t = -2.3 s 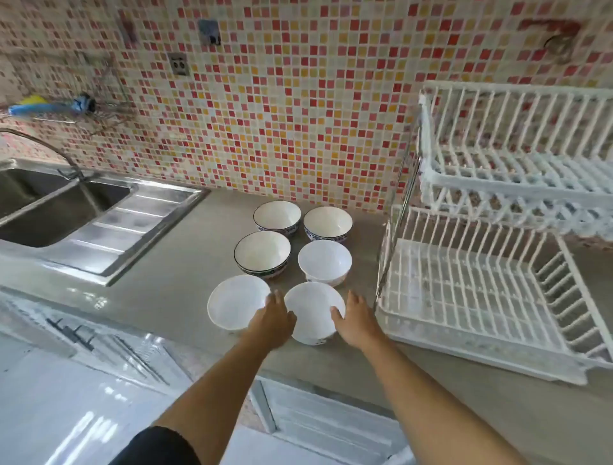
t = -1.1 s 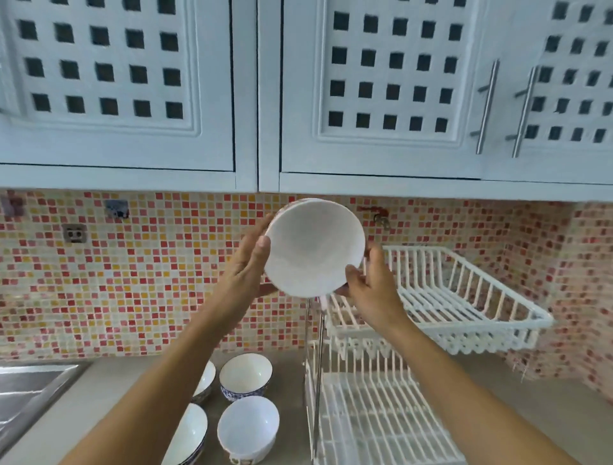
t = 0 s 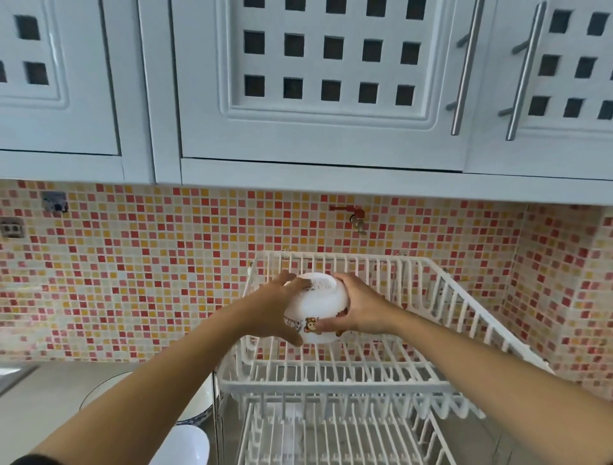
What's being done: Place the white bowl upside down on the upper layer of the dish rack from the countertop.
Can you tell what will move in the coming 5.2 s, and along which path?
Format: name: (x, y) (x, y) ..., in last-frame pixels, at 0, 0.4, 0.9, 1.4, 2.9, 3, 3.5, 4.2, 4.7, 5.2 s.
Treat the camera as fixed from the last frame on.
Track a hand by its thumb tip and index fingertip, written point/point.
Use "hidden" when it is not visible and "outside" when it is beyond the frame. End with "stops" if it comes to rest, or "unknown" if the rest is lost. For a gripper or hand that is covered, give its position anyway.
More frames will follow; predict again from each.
white bowl with brown cartoon print: (315, 308) (311, 315) (297, 327) (297, 327) (297, 327) (297, 327) (297, 327) (297, 327) hidden hidden
white bowl with green cartoon print: outside outside outside outside (163, 245) (203, 235) (309, 268) (308, 308) (315, 306) (315, 306)
left hand: (302, 343)/(310, 277) (288, 341)/(303, 285) (268, 280)/(274, 236) (12, 379)/(17, 352) (110, 255)/(102, 231) (149, 238)/(152, 234) (307, 277)/(293, 239) (311, 314)/(293, 270) (181, 264)/(180, 248) (102, 415)/(103, 412)
right hand: (313, 328)/(323, 276) (321, 342)/(321, 284) (311, 312)/(313, 255) (40, 376)/(83, 318) (175, 204)/(232, 219) (233, 213)/(273, 214) (316, 302)/(333, 240) (322, 336)/(326, 272) (185, 257)/(209, 221) (148, 396)/(184, 377)

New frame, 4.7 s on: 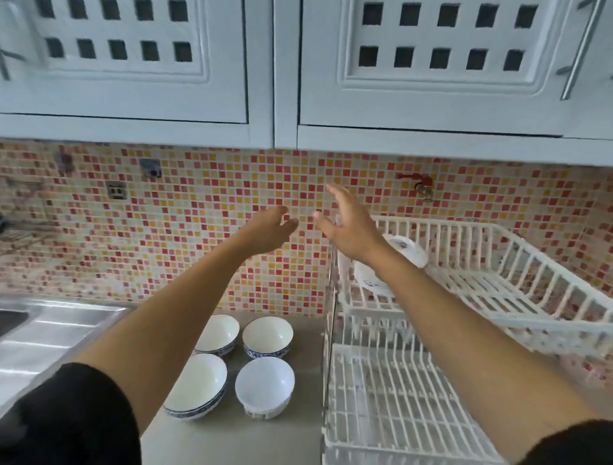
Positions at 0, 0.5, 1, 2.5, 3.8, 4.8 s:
white bowl with label on base: (264, 386) (264, 386) (267, 385) (278, 198) (403, 263) (406, 267)
left hand: (300, 217)/(290, 205) (234, 334)/(229, 333) (249, 386)/(234, 392) (224, 192)/(254, 196) (406, 303)/(387, 223) (225, 288)/(220, 256)
right hand: (312, 210)/(324, 181) (264, 323)/(284, 314) (288, 377)/(303, 380) (304, 182)/(330, 183) (425, 300)/(423, 227) (241, 299)/(260, 260)

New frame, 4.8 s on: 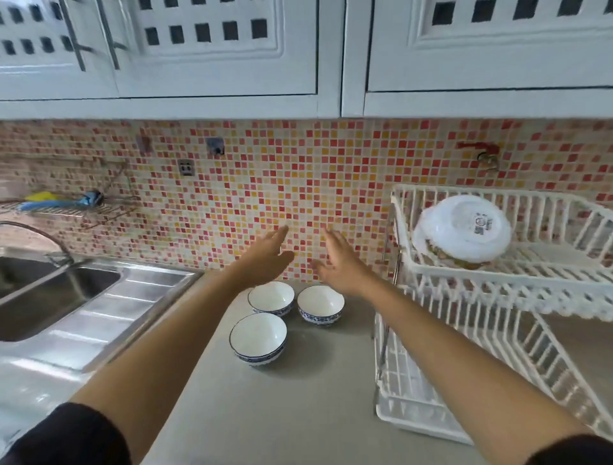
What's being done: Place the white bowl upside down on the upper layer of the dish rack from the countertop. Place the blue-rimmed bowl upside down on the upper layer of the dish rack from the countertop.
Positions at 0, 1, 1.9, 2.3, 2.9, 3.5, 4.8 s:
large blue-rimmed bowl: (258, 337) (259, 340) (260, 248) (386, 157) outside (594, 218) (552, 247)
left hand: (294, 248)/(288, 221) (231, 342)/(224, 340) (224, 235)/(226, 225) (354, 138)/(343, 120) outside (602, 232)/(576, 181) (539, 187)/(545, 160)
right hand: (308, 259)/(323, 226) (280, 335)/(283, 342) (296, 206)/(295, 223) (459, 99)/(415, 128) outside outside/(600, 180) (589, 212)/(560, 177)

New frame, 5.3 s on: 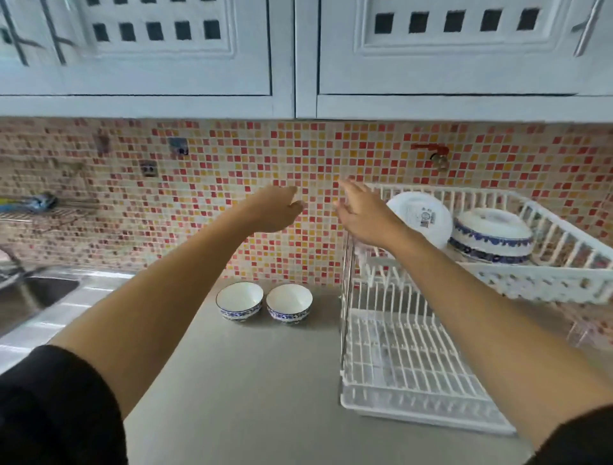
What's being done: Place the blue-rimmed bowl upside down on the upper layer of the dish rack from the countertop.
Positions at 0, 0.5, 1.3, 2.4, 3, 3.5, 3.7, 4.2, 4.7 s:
blue-rimmed floral bowl: (289, 302) (289, 302) (292, 308) (250, 229) (419, 124) (534, 170) (518, 196) (498, 221) (496, 225)
left hand: (298, 203)/(289, 189) (260, 285)/(253, 295) (270, 311)/(266, 312) (190, 186)/(206, 194) (388, 79)/(415, 99) (531, 174)/(522, 156) (525, 204)/(512, 174) (507, 235)/(491, 183) (502, 243)/(490, 185)
right hand: (329, 202)/(336, 179) (295, 284)/(308, 275) (302, 302)/(306, 314) (274, 187)/(282, 207) (475, 83)/(442, 113) (592, 176)/(557, 143) (560, 212)/(536, 168) (531, 240)/(510, 194) (526, 246)/(505, 201)

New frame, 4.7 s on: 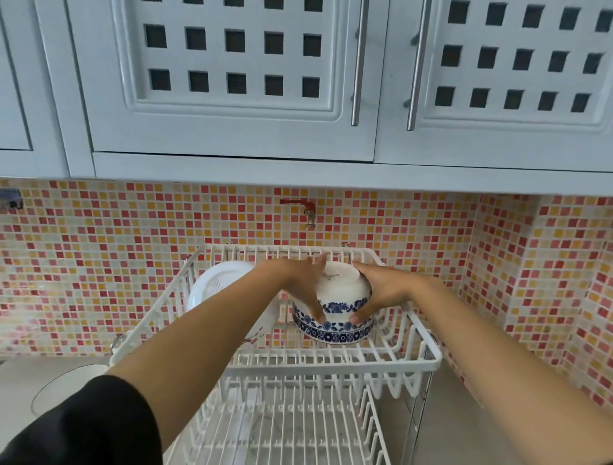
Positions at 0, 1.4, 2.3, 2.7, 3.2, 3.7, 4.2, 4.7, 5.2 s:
blue-rimmed floral bowl: (65, 387) (65, 387) (66, 384) outside outside (170, 216) (341, 267) (345, 299) (343, 304)
left hand: (325, 321)/(326, 250) outside (22, 406)/(22, 392) outside outside (109, 188)/(162, 197) (336, 306)/(316, 232) (337, 345)/(322, 252) (336, 349)/(323, 260)
right hand: (350, 324)/(344, 266) (38, 373)/(74, 353) (86, 397)/(94, 384) (11, 370)/(28, 353) outside (170, 215)/(219, 175) (358, 328)/(357, 224) (355, 352)/(352, 251) (357, 348)/(354, 256)

